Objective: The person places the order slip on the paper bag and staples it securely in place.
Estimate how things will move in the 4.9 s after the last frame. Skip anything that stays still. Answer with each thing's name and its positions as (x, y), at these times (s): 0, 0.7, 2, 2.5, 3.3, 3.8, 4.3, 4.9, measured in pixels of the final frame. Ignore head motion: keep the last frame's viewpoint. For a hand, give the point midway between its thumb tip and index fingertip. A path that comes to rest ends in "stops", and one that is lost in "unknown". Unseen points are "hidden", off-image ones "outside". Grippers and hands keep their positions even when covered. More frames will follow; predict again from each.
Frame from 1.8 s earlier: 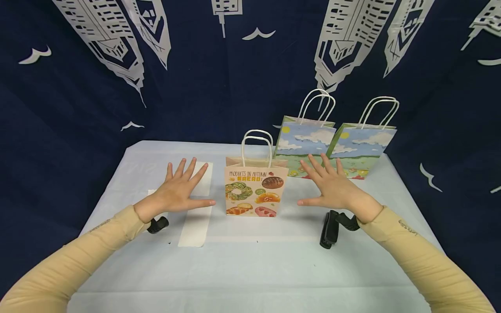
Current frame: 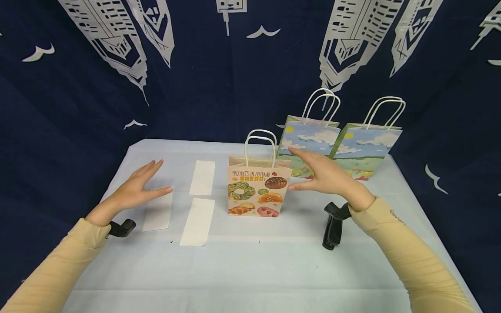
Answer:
white paper order slip: (158, 210) (158, 210) (160, 208) (160, 205) (164, 203) (169, 201) (172, 197) (178, 187)
left hand: (171, 175) (162, 184) (158, 184) (159, 185) (160, 187) (162, 187) (168, 179) (176, 171)

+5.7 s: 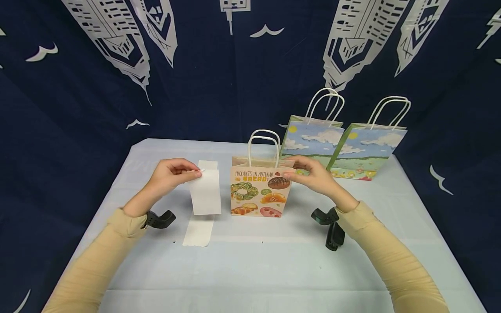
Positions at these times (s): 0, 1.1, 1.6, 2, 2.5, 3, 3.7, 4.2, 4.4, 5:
white paper order slip: (205, 192) (245, 192) (254, 190) (258, 189) (257, 188) (258, 186) stops
left hand: (204, 173) (248, 175) (254, 175) (258, 174) (257, 174) (253, 170) (243, 149) (254, 152) (255, 155) (257, 165)
right hand: (288, 169) (287, 168) (284, 166) (283, 165) (279, 165) stops

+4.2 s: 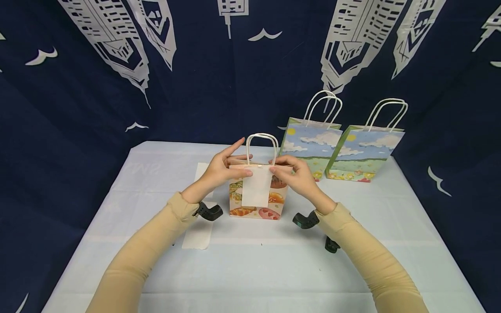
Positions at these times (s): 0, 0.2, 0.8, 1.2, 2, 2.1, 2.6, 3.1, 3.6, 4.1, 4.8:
black stapler: (331, 245) (331, 245) (331, 245) (331, 245) (331, 245) (331, 245) (331, 245) (331, 245) (331, 245) (331, 245) (334, 232)
left hand: (252, 154) (254, 157) (256, 167) stops
right hand: (278, 168) (278, 167) (277, 167) (279, 167) (301, 174) (304, 175) (319, 182) (331, 193) (336, 201) (335, 207) (333, 212)

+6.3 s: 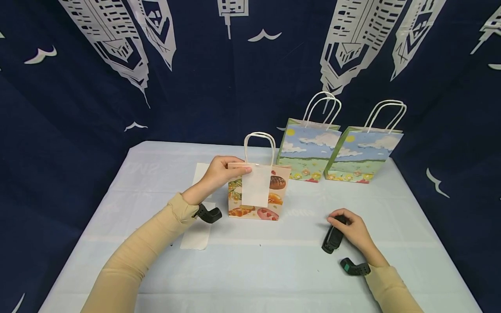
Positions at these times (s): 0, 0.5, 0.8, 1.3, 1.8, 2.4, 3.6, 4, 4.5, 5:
black stapler: (334, 234) (334, 233) (334, 234) (334, 235) (331, 233) (323, 216) (294, 179) (278, 168) (270, 159) (264, 155)
right hand: (334, 217) (335, 218) (339, 221) (337, 223) (335, 220) (325, 203) (295, 170) (281, 159) (274, 150) (266, 147)

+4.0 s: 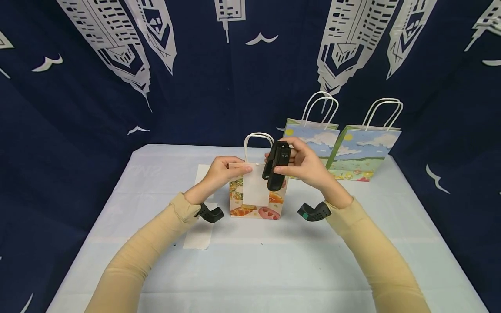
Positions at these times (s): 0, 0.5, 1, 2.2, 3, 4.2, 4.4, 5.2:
black stapler: (276, 166) (268, 157) (263, 153) stops
right hand: (280, 158) (273, 149) (265, 146) (261, 147) (260, 146) (279, 139) (281, 140) (267, 166)

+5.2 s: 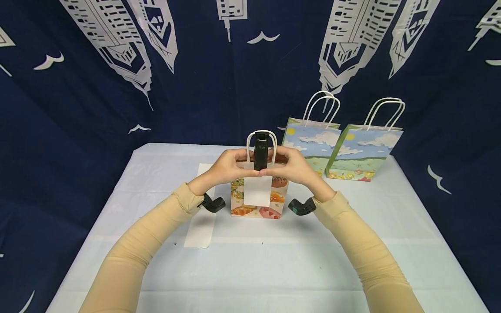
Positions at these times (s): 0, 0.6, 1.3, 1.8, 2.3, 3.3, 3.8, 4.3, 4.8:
white paper order slip: (258, 185) (257, 187) (257, 188) (257, 187) (258, 187) (258, 188) (257, 187) (254, 179) (254, 166)
bread-print paper bag: (258, 190) (258, 191) (258, 191) (258, 191) (259, 192) (259, 192) (259, 191) (255, 183) (256, 172)
black stapler: (261, 152) (262, 153) (263, 152) (264, 153) (265, 153) (266, 154) (270, 152) (280, 148) (298, 151)
left hand: (266, 167) (266, 167) (266, 168) (267, 169) (268, 167) (266, 165) (255, 169) (250, 160) (248, 146)
right hand: (268, 165) (268, 166) (270, 168) (270, 166) (271, 160) (271, 160) (274, 161) (283, 156) (304, 158)

